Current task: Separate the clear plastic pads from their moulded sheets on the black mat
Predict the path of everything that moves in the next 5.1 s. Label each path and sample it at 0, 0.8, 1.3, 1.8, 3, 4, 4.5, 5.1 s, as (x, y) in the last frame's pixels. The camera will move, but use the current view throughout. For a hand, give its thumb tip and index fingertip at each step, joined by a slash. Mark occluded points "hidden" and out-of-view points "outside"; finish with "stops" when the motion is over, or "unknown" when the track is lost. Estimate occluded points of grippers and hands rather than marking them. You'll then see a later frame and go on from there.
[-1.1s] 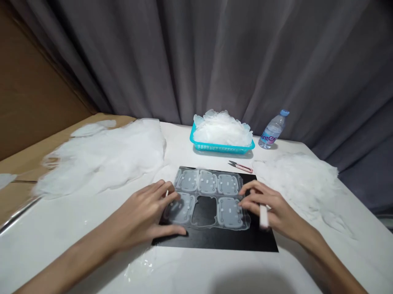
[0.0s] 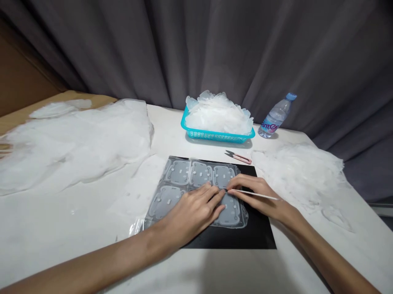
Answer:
white craft tool: (252, 194) (292, 155) (271, 182) (229, 192) (279, 153) (254, 158) (222, 176) (222, 179)
clear moulded plastic sheet: (201, 188) (200, 188) (202, 195) (199, 195) (196, 189) (190, 199) (192, 196) (194, 197)
clear plastic pad: (223, 176) (259, 141) (242, 165) stops
clear plastic pad: (201, 174) (201, 174) (201, 174) (201, 174) (240, 143) (201, 153) (191, 154) (191, 154)
left hand: (222, 206)/(226, 191) (222, 206)/(224, 193) (204, 209)/(210, 192) (199, 214)/(207, 193) (197, 214)/(205, 194) (207, 168)/(209, 161) (202, 162)/(205, 155) (199, 165)/(195, 157)
right hand: (231, 192)/(228, 193) (277, 138)/(262, 139) (243, 172)/(238, 166) (206, 192)/(207, 195) (259, 134)/(255, 140) (243, 139)/(225, 153) (201, 166)/(206, 155) (203, 168)/(205, 172)

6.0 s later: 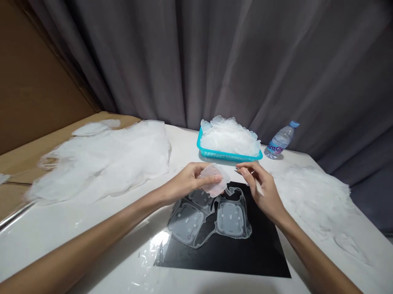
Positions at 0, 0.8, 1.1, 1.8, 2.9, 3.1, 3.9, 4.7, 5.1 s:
white craft tool: (259, 186) (265, 198) (264, 197) (256, 196) (226, 237) (224, 235) (299, 177) (228, 222) (222, 227)
clear moulded plastic sheet: (211, 212) (214, 217) (213, 218) (210, 211) (206, 215) (206, 215) (207, 216) (202, 224) (204, 228)
clear plastic pad: (214, 180) (218, 190) (218, 191) hidden hidden hidden hidden hidden hidden
clear plastic pad: (200, 198) (200, 198) (200, 198) (200, 198) (200, 198) (200, 198) (282, 151) hidden hidden
clear plastic pad: (186, 223) (186, 223) (186, 223) (193, 230) (195, 240) (195, 240) (193, 238) (206, 251) (206, 251)
left hand: (225, 179)/(225, 182) (230, 189)/(230, 196) (232, 191)/(231, 196) (191, 223)/(204, 206) (195, 237)/(195, 220) (194, 237)/(196, 219) (194, 236)/(193, 223) (188, 244)/(194, 226) (192, 245)/(191, 217)
right hand: (242, 169)/(237, 169) (230, 189)/(229, 189) (228, 188)/(228, 189) (235, 179)/(226, 187) (203, 222)/(199, 223) (202, 221)/(198, 222) (283, 156)/(277, 155) (205, 214)/(202, 213) (198, 220)/(193, 221)

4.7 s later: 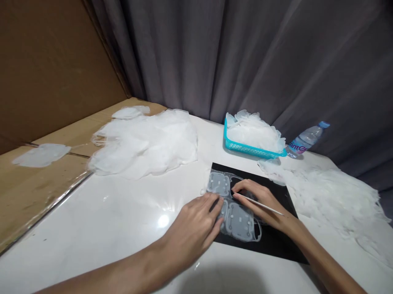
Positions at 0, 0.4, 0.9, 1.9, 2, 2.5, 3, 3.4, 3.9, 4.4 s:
white craft tool: (259, 204) (254, 207) (251, 207) (253, 229) (270, 189) (290, 184) (258, 227) (251, 231) (259, 255) (256, 262)
clear moulded plastic sheet: (232, 204) (234, 207) (237, 210) (237, 210) (238, 202) (243, 203) (240, 196) stops
clear plastic pad: (219, 185) (219, 185) (219, 185) (225, 181) (251, 162) (272, 168) stops
clear plastic pad: (221, 212) (222, 211) (224, 212) (224, 212) (224, 212) (223, 208) (219, 199) stops
left hand: (223, 218)/(225, 205) (226, 220)/(222, 196) (228, 220)/(224, 195) (227, 218)/(226, 199) (228, 217)/(224, 203) (230, 213)/(223, 183) (216, 244)/(222, 216) (215, 242)/(222, 217) (216, 244)/(222, 218) (218, 242)/(219, 220)
right hand: (236, 195)/(233, 194) (230, 200)/(226, 200) (231, 199)/(226, 199) (231, 193)/(223, 186) (259, 162)/(251, 160) (281, 172)/(276, 164) (231, 216)/(229, 217) (227, 220)/(223, 221) (227, 221)/(222, 223) (224, 221)/(218, 211)

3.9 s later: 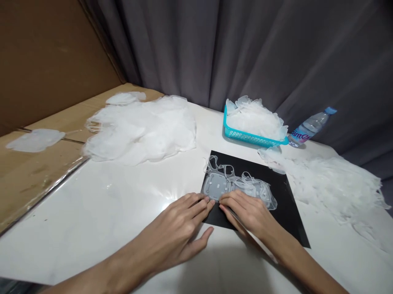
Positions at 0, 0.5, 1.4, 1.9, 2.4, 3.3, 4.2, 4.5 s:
white craft tool: (253, 237) (250, 243) (246, 233) (340, 159) (292, 174) (278, 221) (272, 239) (312, 186)
clear moulded plastic sheet: (237, 184) (237, 184) (239, 183) (228, 192) (235, 186) (225, 175) (225, 175) (231, 173)
clear plastic pad: (216, 186) (216, 186) (215, 184) (326, 136) (275, 153) (280, 155) (280, 155) hidden
clear plastic pad: (261, 194) (261, 194) (261, 194) (261, 194) (261, 194) (261, 194) (261, 194) (290, 156)
clear plastic pad: hidden hidden hidden (219, 210) (222, 186) (205, 159) stops
left hand: (212, 227)/(217, 203) (213, 225)/(215, 205) (217, 195)/(217, 204) (206, 195)/(202, 206) (232, 202)/(226, 169) (236, 220)/(242, 206) (236, 225)/(242, 209) (241, 219)/(235, 216)
right hand: (223, 206)/(218, 208) (220, 206)/(214, 197) (218, 206)/(210, 196) (328, 134)/(319, 137) (278, 161)/(276, 156) (250, 207)/(247, 208) (243, 209)/(239, 203) (285, 165)/(270, 162)

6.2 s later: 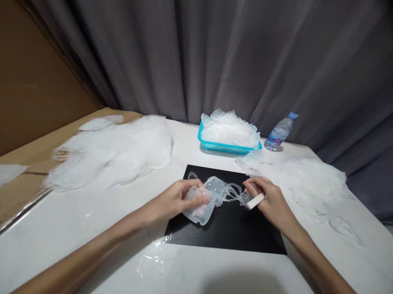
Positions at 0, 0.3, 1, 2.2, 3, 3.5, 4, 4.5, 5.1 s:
white craft tool: (255, 201) (272, 230) (246, 211) (243, 241) (257, 207) (253, 218) (251, 220) (256, 227) (258, 248)
clear moulded plastic sheet: (230, 193) (237, 209) (234, 211) (229, 202) (211, 187) (216, 185) stops
clear plastic pad: (199, 205) (209, 172) (213, 168) stops
clear plastic pad: (215, 189) (221, 199) (225, 202) (223, 226) (217, 199) stops
left hand: (211, 199)/(206, 204) (216, 164)/(213, 168) (223, 199)/(223, 191) (225, 238)/(228, 218) (214, 240)/(222, 214) (213, 242)/(222, 217) (212, 241)/(223, 215) (212, 242)/(222, 215) (214, 240)/(222, 220)
right hand: (247, 183)/(245, 187) (258, 215)/(266, 222) (241, 200)/(243, 206) (235, 231)/(243, 233) (232, 203)/(231, 211) (228, 214)/(226, 215) (227, 218)/(223, 220) (232, 218)/(226, 220) (228, 220)/(215, 212)

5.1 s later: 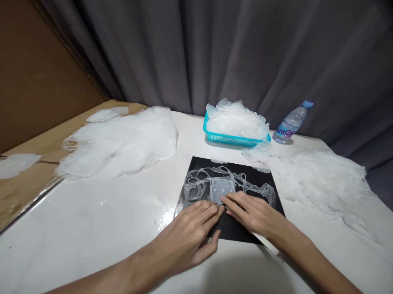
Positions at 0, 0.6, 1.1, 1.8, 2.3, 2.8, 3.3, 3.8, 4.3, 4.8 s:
white craft tool: (264, 241) (269, 184) (257, 215) (241, 211) (241, 202) (232, 217) (246, 205) (242, 186) (243, 202) (239, 206)
clear moulded plastic sheet: (224, 178) (228, 189) (234, 179) (231, 180) (223, 192) (229, 191) (234, 203) (233, 192) (231, 195) (228, 192)
clear plastic pad: (222, 190) (226, 175) (213, 177) (206, 190) (212, 213) (208, 211) (211, 206) (213, 198) (209, 200) (206, 201)
left hand: (219, 231)/(227, 212) (222, 223)/(225, 220) (210, 174)/(216, 195) (217, 189)/(215, 186) (225, 216)/(221, 208) (220, 222)/(217, 208) (218, 199)/(222, 202) (212, 195)/(215, 198) (222, 199)/(216, 193) (219, 195)/(210, 193)
right hand: (233, 212)/(220, 203) (240, 170)/(232, 172) (227, 199)/(215, 192) (218, 199)/(222, 191) (235, 188)/(230, 179) (217, 199)/(210, 187) (223, 195)/(225, 202) (240, 174)/(240, 180) (224, 190)/(227, 179) (220, 199)/(222, 181)

